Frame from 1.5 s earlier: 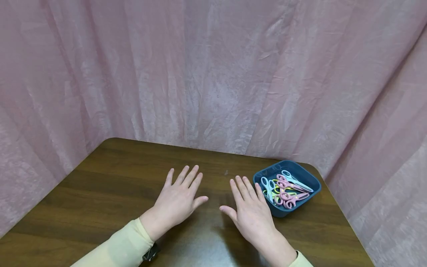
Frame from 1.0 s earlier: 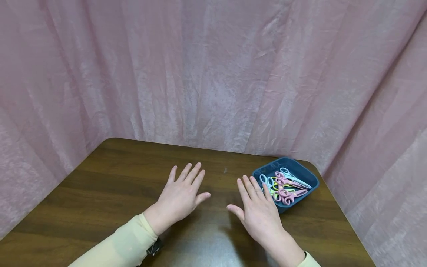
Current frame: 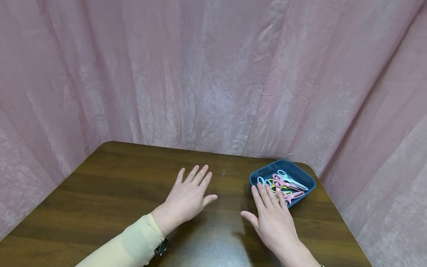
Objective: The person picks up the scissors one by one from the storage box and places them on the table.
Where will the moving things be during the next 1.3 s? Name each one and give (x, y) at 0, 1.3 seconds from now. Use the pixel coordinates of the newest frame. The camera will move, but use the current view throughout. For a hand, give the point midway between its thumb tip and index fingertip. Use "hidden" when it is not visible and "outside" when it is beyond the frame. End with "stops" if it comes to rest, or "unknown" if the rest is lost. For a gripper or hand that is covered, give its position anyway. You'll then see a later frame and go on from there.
left hand: (212, 184) (239, 188)
right hand: (245, 198) (267, 205)

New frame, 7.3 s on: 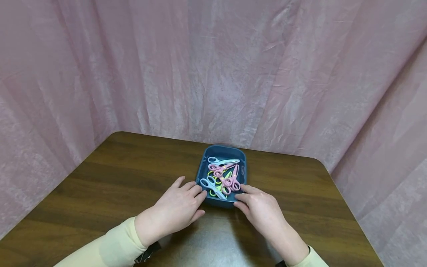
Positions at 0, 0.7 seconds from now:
left hand: (204, 202) (210, 190)

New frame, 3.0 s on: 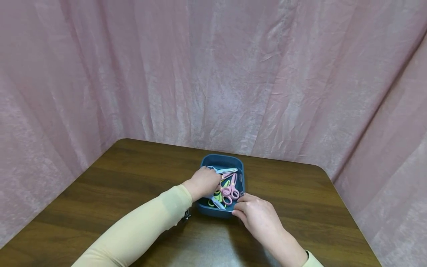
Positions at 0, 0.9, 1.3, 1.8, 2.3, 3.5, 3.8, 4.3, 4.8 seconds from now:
pink scissors: (224, 177) (223, 179) (222, 178) (218, 174) (207, 171) (182, 173) (176, 175) (169, 176) (168, 175)
left hand: (217, 185) (217, 185) (215, 184) (213, 181) (202, 181) (179, 182) (173, 183) (167, 184) (165, 185)

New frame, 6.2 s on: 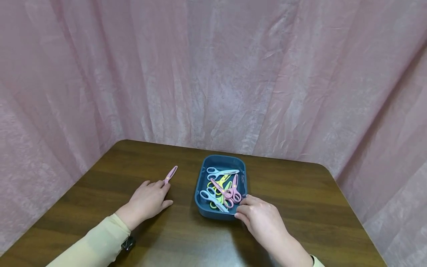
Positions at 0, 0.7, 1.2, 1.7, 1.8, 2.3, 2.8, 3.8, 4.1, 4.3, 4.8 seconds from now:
pink scissors: (166, 179) (157, 173) (150, 168) (144, 164) (143, 164) (135, 161) (130, 159) (125, 157) stops
left hand: (169, 195) (162, 185) (155, 179) (150, 174) (148, 174) (142, 171) (137, 168) (132, 166) stops

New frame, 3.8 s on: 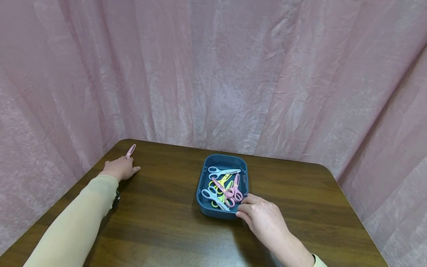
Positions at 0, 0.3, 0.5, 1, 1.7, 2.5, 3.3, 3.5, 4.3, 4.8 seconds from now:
left hand: (134, 164) (134, 164) (133, 163) (133, 164) (137, 159) (165, 162) (186, 167) (193, 170) (213, 182) (221, 182)

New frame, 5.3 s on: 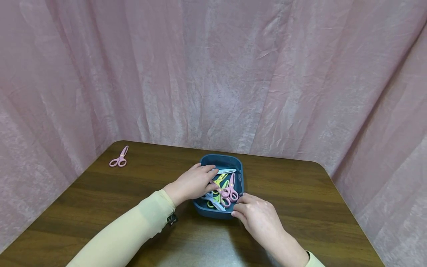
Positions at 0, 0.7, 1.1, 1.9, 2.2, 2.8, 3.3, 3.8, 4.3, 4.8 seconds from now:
left hand: (217, 179) (219, 176) (218, 177) (215, 178) (215, 178) (216, 177) (218, 176) (220, 174) (222, 168) (213, 165)

